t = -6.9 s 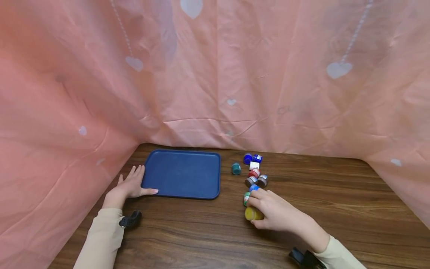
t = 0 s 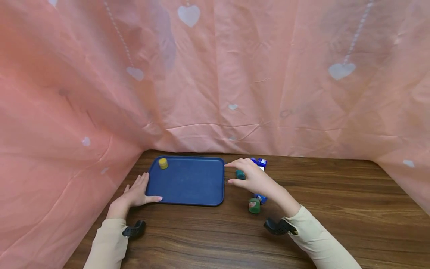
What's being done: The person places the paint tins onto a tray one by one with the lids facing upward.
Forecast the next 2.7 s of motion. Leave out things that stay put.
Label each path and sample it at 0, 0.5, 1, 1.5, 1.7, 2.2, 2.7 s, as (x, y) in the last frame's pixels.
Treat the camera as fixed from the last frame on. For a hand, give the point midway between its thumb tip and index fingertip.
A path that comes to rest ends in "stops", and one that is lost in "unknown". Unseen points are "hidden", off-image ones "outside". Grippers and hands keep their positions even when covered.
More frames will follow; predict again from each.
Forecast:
right hand: (230, 174) (251, 188) (257, 196) (259, 202) (258, 203) (258, 207) (254, 207)

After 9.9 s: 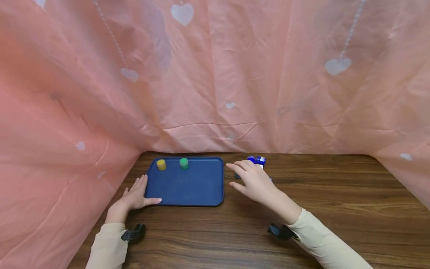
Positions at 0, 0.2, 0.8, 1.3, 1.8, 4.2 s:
light blue paint tin: hidden hidden (260, 193) (258, 193) (257, 196) (212, 165)
right hand: (231, 175) (241, 179) (260, 191) (262, 193) (258, 194) (217, 165)

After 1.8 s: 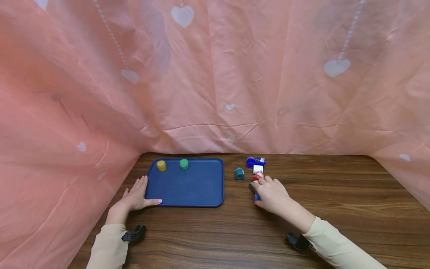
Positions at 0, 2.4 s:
light blue paint tin: (257, 197) (213, 166)
right hand: (258, 195) (217, 166)

